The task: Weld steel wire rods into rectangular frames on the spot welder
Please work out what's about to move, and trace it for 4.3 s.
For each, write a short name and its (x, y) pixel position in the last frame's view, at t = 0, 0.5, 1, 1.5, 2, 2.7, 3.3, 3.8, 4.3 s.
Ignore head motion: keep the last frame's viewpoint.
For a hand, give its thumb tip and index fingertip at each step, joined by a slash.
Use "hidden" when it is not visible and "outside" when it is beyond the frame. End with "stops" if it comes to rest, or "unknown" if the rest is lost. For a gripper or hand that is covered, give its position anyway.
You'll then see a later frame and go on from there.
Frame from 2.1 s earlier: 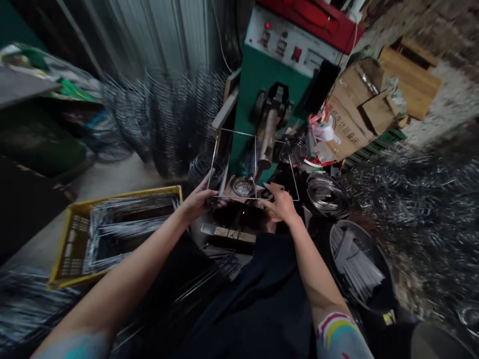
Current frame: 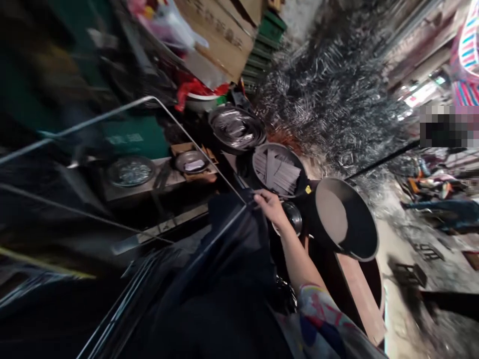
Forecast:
rectangular wire frame with crossbar: (127, 179) (137, 186) (146, 192) (106, 207) (49, 210) (43, 196) (41, 193) (41, 197) (46, 173)
small metal pin: hidden hidden hidden (153, 182) (76, 193) (73, 184) (67, 176) (66, 175) (68, 161)
right hand: (258, 195)/(254, 196) (278, 214)/(278, 212) unknown

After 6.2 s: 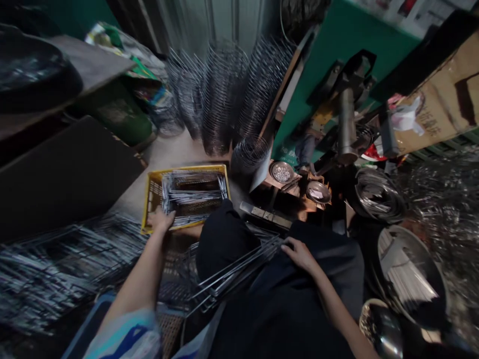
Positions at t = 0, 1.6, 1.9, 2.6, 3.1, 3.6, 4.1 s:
rectangular steel wire frame: hidden hidden hidden (271, 241) (300, 240) (296, 241) (314, 242)
straight steel wire rod: hidden hidden hidden (404, 264) (364, 248) (337, 244) (294, 239)

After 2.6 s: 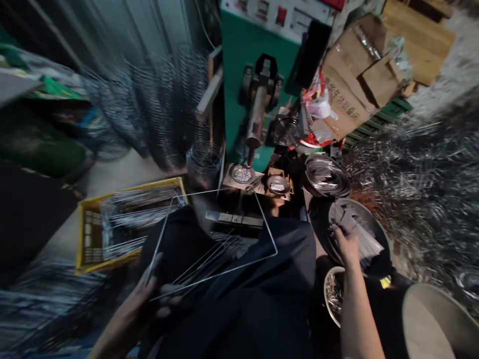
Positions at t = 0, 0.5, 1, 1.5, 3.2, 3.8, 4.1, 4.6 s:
rectangular steel wire frame: (213, 239) (229, 229) (227, 231) (247, 228) (246, 218) (244, 154) (241, 140) (241, 140)
straight steel wire rod: (335, 227) (284, 221) (267, 224) (225, 229) (251, 218) (247, 154) (244, 140) (243, 140)
left hand: (169, 277)/(163, 257) (183, 272)/(178, 250) (178, 274)/(174, 249) (201, 264)/(196, 243) (200, 268)/(192, 242) (211, 180)/(202, 165) (211, 162)/(203, 151) (211, 159)/(204, 149)
right hand: (332, 224)/(330, 220) (288, 263)/(284, 232) (272, 265)/(264, 238) (233, 284)/(225, 250) (257, 276)/(246, 245) (253, 190)/(258, 171) (254, 170)/(258, 155) (252, 167)/(258, 155)

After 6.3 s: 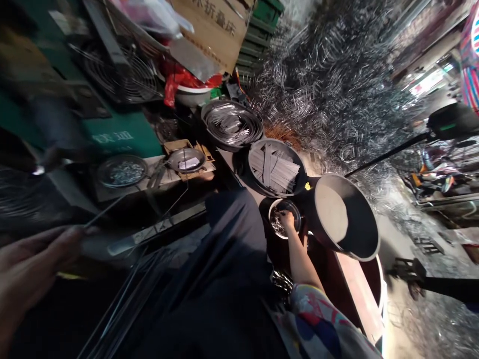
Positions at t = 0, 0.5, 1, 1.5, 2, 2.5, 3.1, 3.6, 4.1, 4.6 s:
rectangular steel wire frame: hidden (110, 215) (87, 219) (50, 220) (16, 209) outside outside outside (5, 186) (4, 192)
small metal pin: hidden hidden (149, 194) (77, 205) (42, 197) (22, 194) (28, 188) (33, 188) (42, 174) (38, 171)
right hand: (278, 212)/(279, 213) (260, 187)/(260, 189) (141, 198)/(151, 199) (64, 203)/(90, 207) (28, 204)/(65, 205) (9, 195)/(53, 198) (16, 187)/(56, 193) (19, 186)/(51, 193) (31, 169)/(64, 178) (29, 167)/(62, 178)

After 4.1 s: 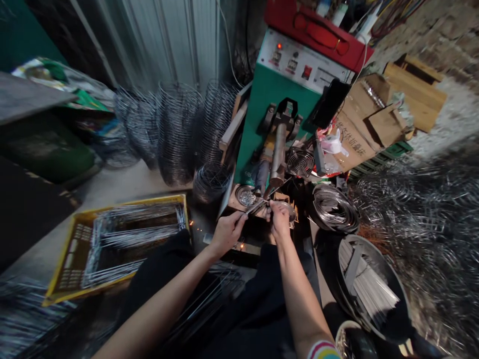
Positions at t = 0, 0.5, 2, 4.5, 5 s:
rectangular steel wire frame: hidden hidden hidden (272, 227) (248, 295)
left hand: (247, 216)/(248, 221) (246, 215)/(247, 219) (94, 270)/(84, 282) (204, 261)/(199, 271) (186, 353)/(189, 301)
right hand: (271, 200)/(270, 207) (271, 199)/(270, 207) (272, 261)/(276, 267) (344, 261)/(347, 264) unknown

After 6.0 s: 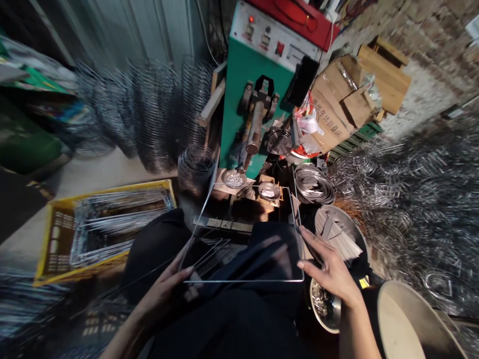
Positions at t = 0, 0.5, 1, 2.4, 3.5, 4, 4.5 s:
rectangular steel wire frame: (245, 234) (244, 226) (251, 232) (244, 226) (243, 221) (244, 217) (243, 157)
straight steel wire rod: (296, 227) (273, 228) (229, 231) (244, 226) (246, 221) (246, 217) (243, 157)
left hand: (199, 268)/(195, 243) (200, 262)/(193, 239) (208, 264)/(199, 241) (195, 268)/(185, 241) (196, 262)/(185, 239) (199, 260)/(189, 236) (211, 180)/(203, 164)
right hand: (302, 262)/(301, 230) (272, 267)/(270, 238) (233, 280)/(228, 245) (242, 280)/(237, 246) (247, 276)/(240, 242) (245, 271)/(242, 240) (249, 188)/(255, 172)

